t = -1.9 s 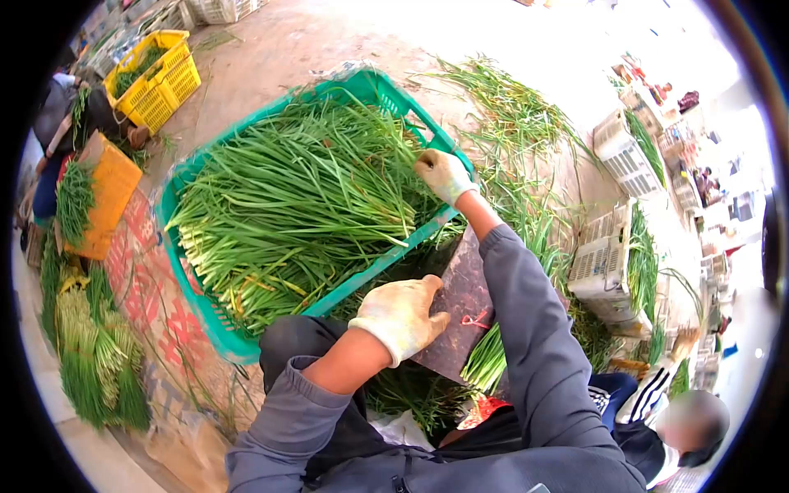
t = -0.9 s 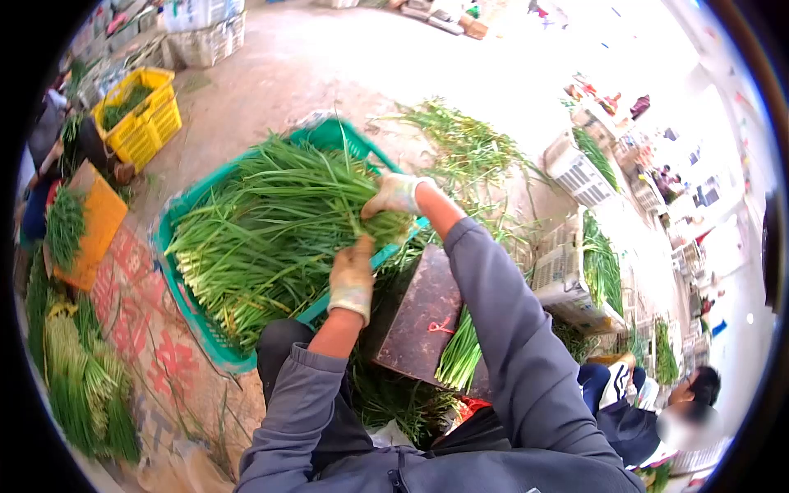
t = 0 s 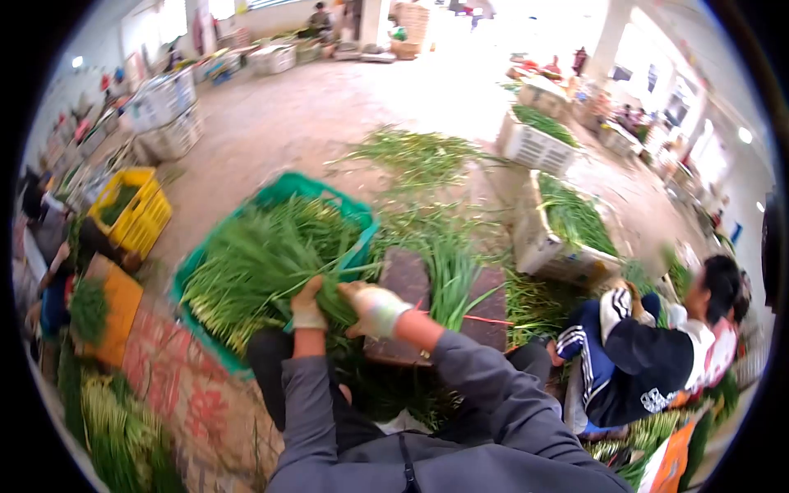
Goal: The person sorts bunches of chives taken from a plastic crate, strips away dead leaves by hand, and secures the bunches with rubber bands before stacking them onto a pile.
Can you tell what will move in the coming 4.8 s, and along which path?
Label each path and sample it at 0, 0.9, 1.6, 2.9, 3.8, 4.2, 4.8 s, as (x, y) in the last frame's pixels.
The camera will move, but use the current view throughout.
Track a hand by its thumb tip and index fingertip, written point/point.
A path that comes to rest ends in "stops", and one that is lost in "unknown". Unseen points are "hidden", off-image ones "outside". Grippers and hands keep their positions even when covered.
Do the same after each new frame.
bunch of green chives: (286, 265) (405, 249) (513, 299) (524, 302) (294, 258) (280, 270) (283, 277)
left hand: (314, 280)/(317, 272) (421, 311)/(408, 272) (408, 322)/(395, 290) (390, 350)/(347, 311) (288, 240)/(289, 233) (275, 252)/(276, 250) (286, 264)/(277, 261)
right hand: (350, 325)/(344, 281) (394, 283)/(403, 263) (510, 315)/(494, 291) (529, 294)/(505, 272) (402, 335)/(396, 333) (390, 350)/(393, 351) (349, 299)/(343, 302)

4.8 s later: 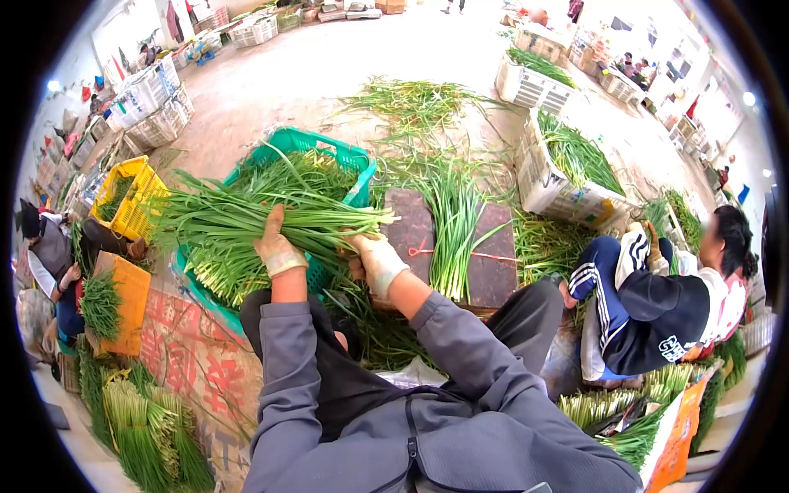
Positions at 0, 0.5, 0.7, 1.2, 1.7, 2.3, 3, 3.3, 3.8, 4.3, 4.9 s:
bunch of green chives: (277, 222) (256, 231) (257, 235) (254, 236) (251, 239) (268, 234) (267, 235) (279, 231) (278, 231) (283, 232) (274, 229)
left hand: (279, 207)/(270, 208) (247, 214)/(246, 214) (240, 215)/(248, 211) (237, 216)/(246, 210) (236, 218)/(244, 213) (258, 216)/(264, 212) (260, 214)/(262, 215) (275, 211)/(277, 211) (271, 214)/(274, 212) (273, 212)/(276, 210) (283, 214)/(275, 212)
right hand: (345, 234)/(340, 240) (414, 332)/(419, 326) (390, 310)/(398, 297) (384, 287)/(386, 276) (394, 332)/(396, 328) (340, 259)/(343, 235) (371, 310)/(370, 302) (340, 259)/(338, 246) (354, 291)/(351, 290) (383, 252)/(382, 252) (352, 269)/(352, 260)

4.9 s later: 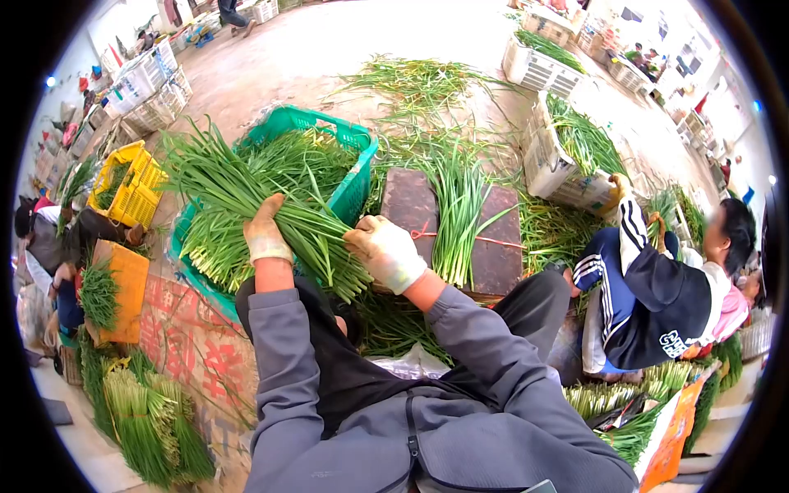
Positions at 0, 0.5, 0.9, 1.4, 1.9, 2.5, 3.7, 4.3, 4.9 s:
bunch of green chives: (269, 212) (263, 215) (273, 213) (269, 213) (274, 204) (254, 221) (276, 215) (274, 217) (284, 206)
left hand: (278, 197)/(270, 194) (257, 196)/(255, 196) (267, 195)/(268, 191) (262, 194)/(258, 189) (270, 198)/(270, 184) (223, 202)/(224, 185) (267, 194)/(273, 194) (257, 195)/(264, 193) (254, 192)/(268, 185)
right hand: (351, 255)/(351, 245) (355, 296)/(356, 287) (349, 259)/(351, 267) (370, 258)/(370, 264) (370, 231)/(379, 212) (419, 306)/(414, 296) (330, 245)/(330, 233) (370, 247)/(360, 247) (375, 318)/(377, 314)

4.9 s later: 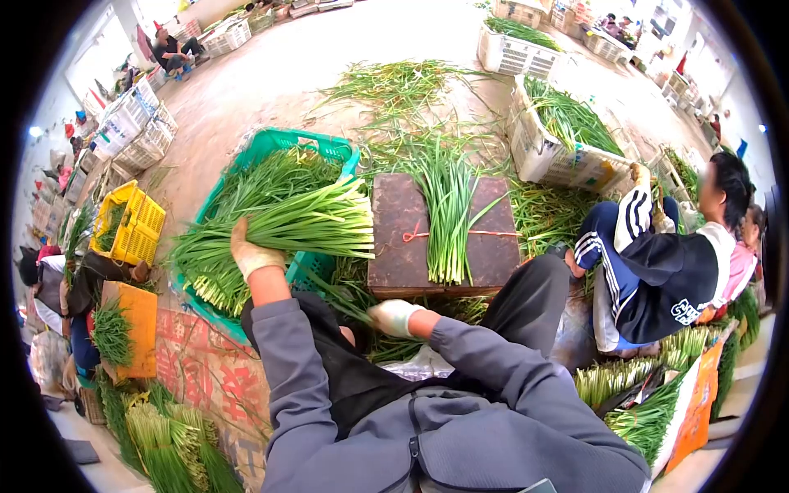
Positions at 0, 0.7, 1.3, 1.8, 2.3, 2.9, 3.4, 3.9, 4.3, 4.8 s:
bunch of green chives: (271, 228) (280, 234) (276, 236) (267, 238) (265, 244) (260, 258) (263, 266) (251, 274) (257, 276) (238, 272)
left hand: (241, 218)/(253, 210) (257, 215)/(268, 210) (252, 216)/(263, 211) (230, 226)/(235, 208) (235, 239)/(232, 203) (211, 252)/(209, 204) (211, 257)/(211, 201) (203, 270)/(203, 208) (220, 265)/(230, 198) (200, 268)/(204, 206)
right hand: (375, 325)/(377, 321) (349, 241)/(351, 232) (361, 249)/(363, 240) (398, 274)/(389, 263) (381, 258)/(378, 254) (406, 285)/(402, 280) (378, 275)/(377, 259) (448, 324)/(444, 318) (329, 282)/(330, 268) (386, 270)/(375, 277)

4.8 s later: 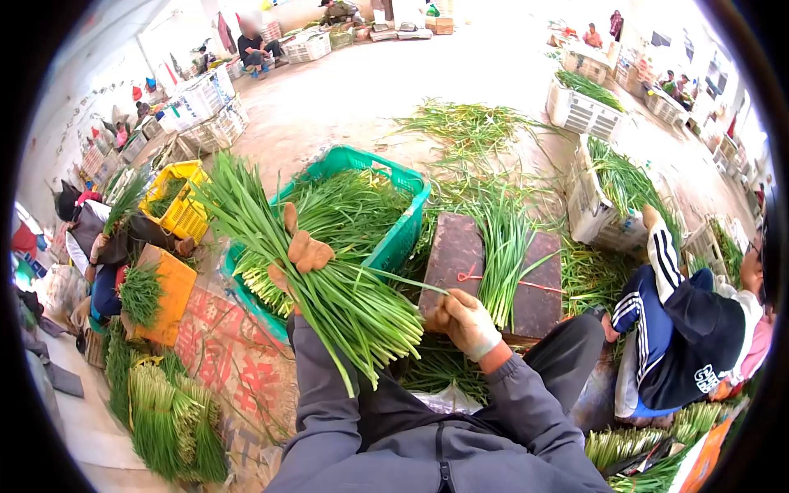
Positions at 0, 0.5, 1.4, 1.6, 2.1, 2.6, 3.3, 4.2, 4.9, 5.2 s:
bunch of green chives: (311, 274) (321, 279) (319, 273) (322, 266) (319, 257) (454, 257) (511, 266) stops
left hand: (274, 261)/(291, 205) (287, 255)/(302, 204) (290, 255)/(302, 202) (300, 254)/(312, 201) (301, 247)/(309, 204) (479, 257)/(480, 247) (513, 266)/(477, 248) (508, 287)/(491, 268) stops
right hand: (447, 302)/(435, 306) (430, 314)/(426, 296) (454, 354)/(453, 342) (415, 348)/(414, 328) (436, 350)/(441, 335) (469, 335)/(489, 290) (533, 294)/(548, 286) (535, 307)/(537, 312) (540, 312)/(538, 312) (529, 330)/(528, 320)

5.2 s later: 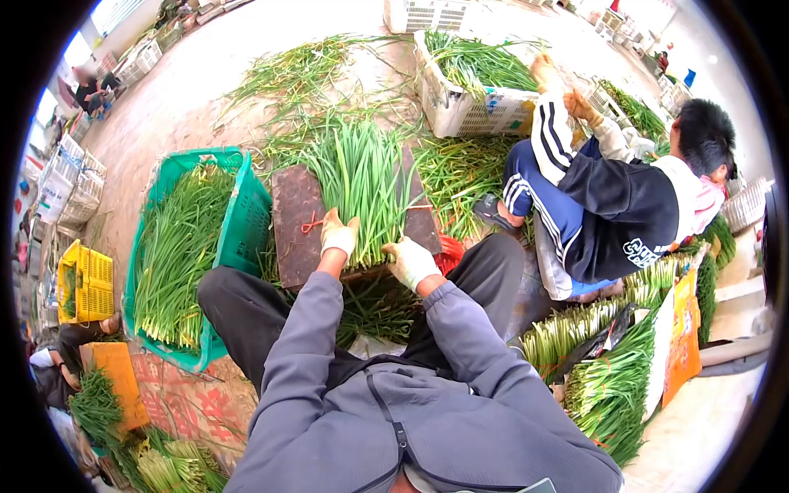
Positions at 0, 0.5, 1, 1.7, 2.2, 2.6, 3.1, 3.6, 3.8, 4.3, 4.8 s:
bunch of green chives: hidden hidden hidden hidden (162, 268) (157, 273) (153, 275) (178, 280) stops
left hand: (355, 219)/(332, 206) (355, 219)/(332, 208) (344, 211)/(317, 207) (253, 247)/(229, 230) (161, 325)/(131, 307) (164, 322)/(148, 317) (145, 322)/(135, 320) (180, 331)/(166, 322) (175, 316)/(174, 322) (182, 316)/(180, 316) (183, 315)/(182, 310)
right hand: (393, 260)/(387, 250) (393, 254)/(393, 250) (391, 231)/(411, 224) (374, 229)/(390, 203) (356, 223)/(362, 193) (232, 244)/(227, 216) (137, 330)/(151, 329) (174, 308)/(181, 310) (174, 306)/(180, 307) (174, 313)/(179, 311) (174, 312)/(180, 310)

